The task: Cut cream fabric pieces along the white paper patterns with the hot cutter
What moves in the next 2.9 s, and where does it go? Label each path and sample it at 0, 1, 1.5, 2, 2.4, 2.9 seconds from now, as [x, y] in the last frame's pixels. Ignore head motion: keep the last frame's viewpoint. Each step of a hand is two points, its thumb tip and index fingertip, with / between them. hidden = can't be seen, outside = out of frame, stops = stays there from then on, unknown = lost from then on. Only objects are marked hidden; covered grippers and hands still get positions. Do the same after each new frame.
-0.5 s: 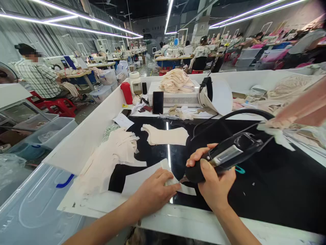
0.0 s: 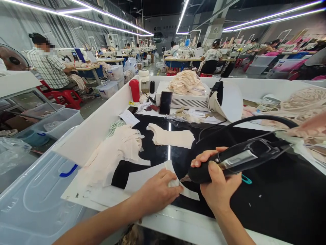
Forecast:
black handheld hot cutter: [233, 161] [308, 153] stops
cream fabric piece: [155, 180] [164, 180] [161, 176] [169, 174] [164, 171] [165, 152]
left hand: [178, 193]/[183, 190] [175, 175]/[174, 176] [169, 173]/[172, 172] [176, 167]/[170, 164] [169, 156]/[162, 161] [159, 131]/[153, 139]

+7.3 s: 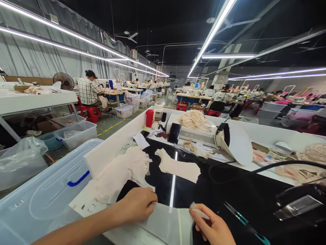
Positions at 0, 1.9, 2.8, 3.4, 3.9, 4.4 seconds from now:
black handheld hot cutter: [299, 208] [299, 208] [269, 237] [260, 231] [258, 229] [257, 229]
cream fabric piece: [160, 226] [166, 211] [165, 211] [166, 210] stops
left hand: [148, 204]/[153, 209] outside/[182, 232] outside/[184, 244] [189, 241]/outside [191, 242]/[187, 242] [187, 238]/[191, 243]
right hand: [189, 207]/[189, 213] [258, 209]/outside [233, 232]/[240, 212] [226, 227]/[235, 209] [221, 226]/[235, 208] [221, 225]/[233, 208]

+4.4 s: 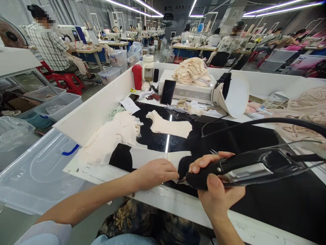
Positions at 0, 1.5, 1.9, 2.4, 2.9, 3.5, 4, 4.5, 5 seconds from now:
black handheld hot cutter: [243, 170] [240, 168] [239, 166] [238, 167] [236, 167] [248, 159] [245, 147] [244, 148] [240, 147]
cream fabric piece: [159, 161] [158, 161] [157, 161] [158, 161] [157, 161] [155, 164] [150, 166] [148, 166] [148, 165]
left hand: [175, 178]/[177, 180] [173, 181]/[176, 180] [172, 181]/[176, 181] [172, 181]/[175, 182] [171, 181]/[175, 181] [168, 190]/[170, 186] [179, 179]/[183, 175] [177, 174]/[180, 170] [178, 174]/[180, 170]
right hand: [205, 169]/[220, 154] [205, 167]/[219, 153] [208, 164]/[221, 152] [204, 163]/[219, 153] [202, 163]/[217, 153] [213, 157]/[227, 148] [217, 145]/[230, 139] [215, 146]/[229, 139] [212, 146]/[226, 139]

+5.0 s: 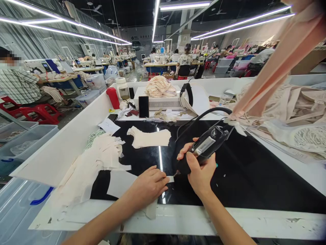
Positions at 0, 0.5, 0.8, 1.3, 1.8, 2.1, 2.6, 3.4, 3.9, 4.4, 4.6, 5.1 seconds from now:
black handheld hot cutter: [204, 146] [208, 150] [206, 149] [204, 148] [207, 148] [199, 148] [204, 148] [200, 156] [206, 155] [210, 158] [212, 163] [216, 171]
left hand: [168, 186]/[170, 181] [168, 186]/[170, 182] [168, 187]/[170, 182] [166, 187]/[169, 184] [162, 188]/[165, 186] [163, 188]/[165, 186] [163, 189]/[166, 186] [163, 189]/[166, 185] [162, 188]/[166, 186] [155, 191]/[162, 182] [154, 191]/[161, 185] [159, 196]/[161, 188]
right hand: [184, 151]/[194, 142] [187, 153]/[196, 144] [186, 152]/[195, 144] [185, 152]/[194, 144] [187, 152]/[197, 143] [180, 152]/[188, 142] [184, 152]/[193, 142] [181, 159]/[188, 148] [187, 158]/[194, 148] [185, 162]/[196, 152] [185, 165]/[199, 155] [186, 171]/[202, 162]

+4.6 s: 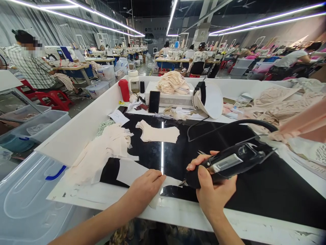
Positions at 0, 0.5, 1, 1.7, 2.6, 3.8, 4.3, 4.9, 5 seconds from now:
black handheld hot cutter: [226, 163] [230, 172] [229, 174] [226, 171] [229, 174] [208, 158] [206, 164] [206, 164] [203, 161]
left hand: [158, 183]/[165, 179] [162, 189]/[165, 182] [170, 210]/[172, 184] [163, 203]/[169, 185] [166, 216]/[171, 188] [166, 212]/[170, 189] [162, 207]/[166, 188] stops
right hand: [196, 162]/[211, 155] [196, 168]/[214, 161] [197, 169]/[214, 162] [197, 167]/[213, 160] [197, 169]/[214, 161] [183, 159]/[195, 151] [181, 164]/[195, 155] stops

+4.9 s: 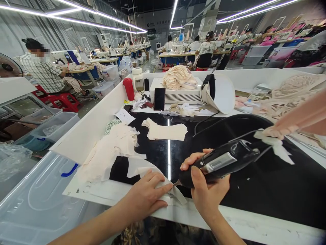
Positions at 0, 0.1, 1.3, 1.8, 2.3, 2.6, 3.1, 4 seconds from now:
black handheld hot cutter: [218, 163] [215, 159] [203, 151] [202, 152] [203, 151] [200, 153] [206, 155] [204, 154]
left hand: [168, 204]/[173, 186] [169, 206]/[173, 187] [170, 209]/[174, 188] [169, 211]/[174, 189] stops
right hand: [189, 163]/[205, 153] [189, 161]/[204, 151] [181, 153]/[193, 144] [180, 153]/[192, 144] [182, 153]/[193, 144] [179, 154]/[190, 145] [184, 156]/[196, 147] [181, 156]/[192, 147]

